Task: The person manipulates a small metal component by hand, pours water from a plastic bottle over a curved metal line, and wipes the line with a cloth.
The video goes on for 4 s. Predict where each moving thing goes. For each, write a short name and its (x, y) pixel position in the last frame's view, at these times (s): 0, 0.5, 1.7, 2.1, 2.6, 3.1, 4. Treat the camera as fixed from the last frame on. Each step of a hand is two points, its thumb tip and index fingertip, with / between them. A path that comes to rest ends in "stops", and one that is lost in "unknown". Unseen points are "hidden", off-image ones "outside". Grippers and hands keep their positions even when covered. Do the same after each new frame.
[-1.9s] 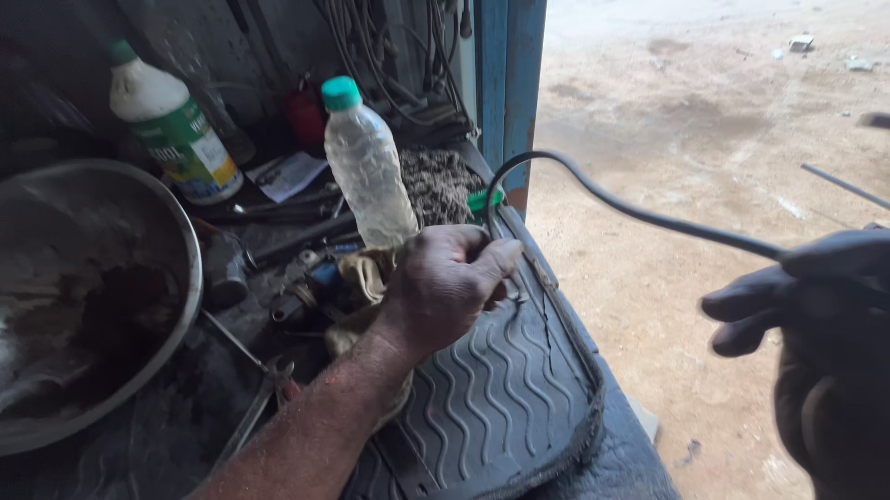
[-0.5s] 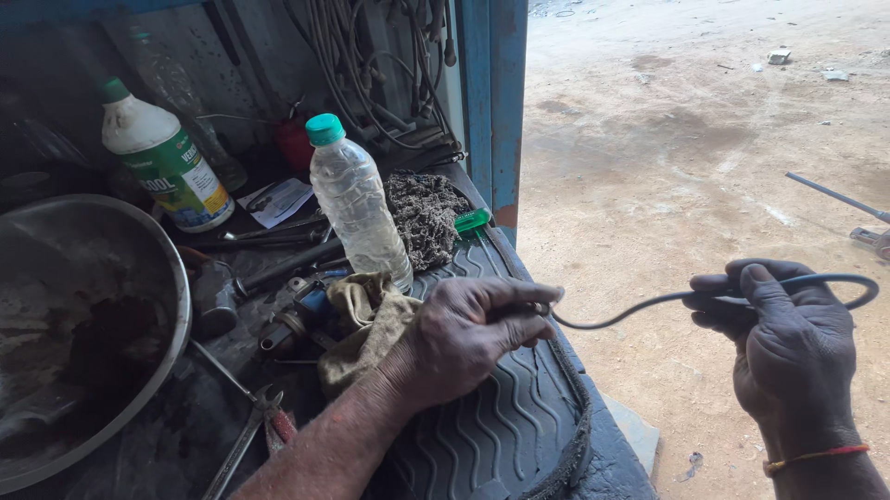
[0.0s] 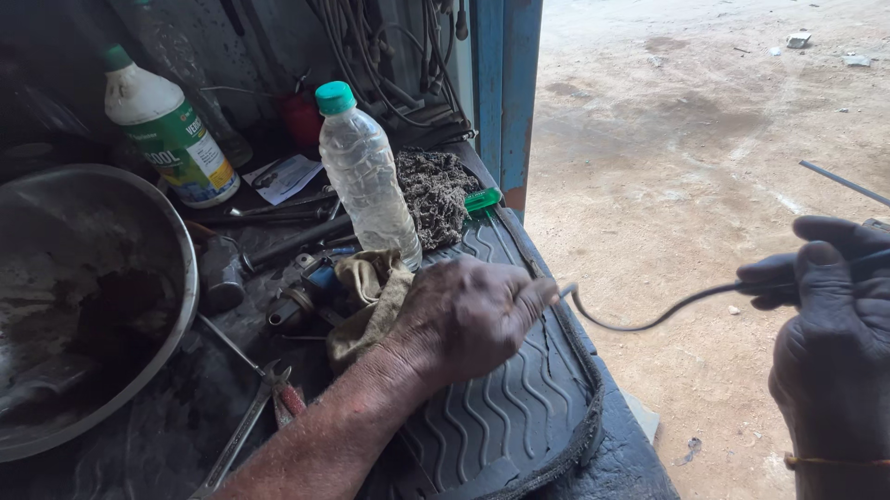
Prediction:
curved metal fuel line: (758, 287) (746, 279) (739, 261) (738, 261) (737, 259) (739, 259) (719, 269)
left hand: (547, 288)/(511, 327) (529, 285)/(517, 339) (532, 276)/(532, 311) (531, 296)/(527, 320) (536, 307)/(523, 309) (537, 297)/(521, 309) (529, 294)/(529, 310)
right hand: (817, 243)/(802, 232) (815, 251)/(802, 246) (823, 290)/(811, 266) (831, 290)/(815, 266) (830, 288)/(807, 260) (830, 289)/(802, 266) (783, 283)/(781, 256)

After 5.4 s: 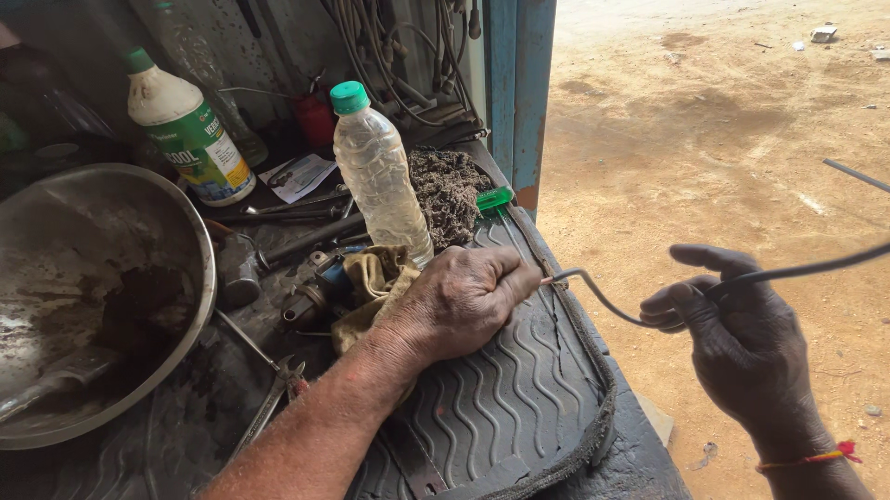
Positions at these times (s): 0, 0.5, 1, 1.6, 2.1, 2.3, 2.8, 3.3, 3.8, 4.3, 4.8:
curved metal fuel line: (758, 276) (761, 278) (774, 279) (768, 283) (769, 294) (768, 295) (751, 309) (735, 326) (669, 299) (633, 247) (613, 135)
left hand: (531, 275)/(516, 294) (531, 281)/(519, 284) (536, 275)/(519, 295) (533, 270)/(523, 282) (542, 295)/(531, 279) (539, 265)/(516, 296) (529, 286)/(515, 296) (526, 349)/(533, 341) (516, 252)/(520, 301) (504, 230)/(509, 239) (484, 217)/(498, 230)
right hand: (678, 291)/(678, 255) (683, 288)/(682, 254) (692, 287)/(692, 254) (688, 289)/(686, 257) (681, 292)/(681, 262) (677, 292)/(678, 261) (663, 293)/(667, 277) (642, 271)/(625, 259) (574, 279)/(550, 255) (625, 252)/(596, 219) (503, 328)/(512, 324)

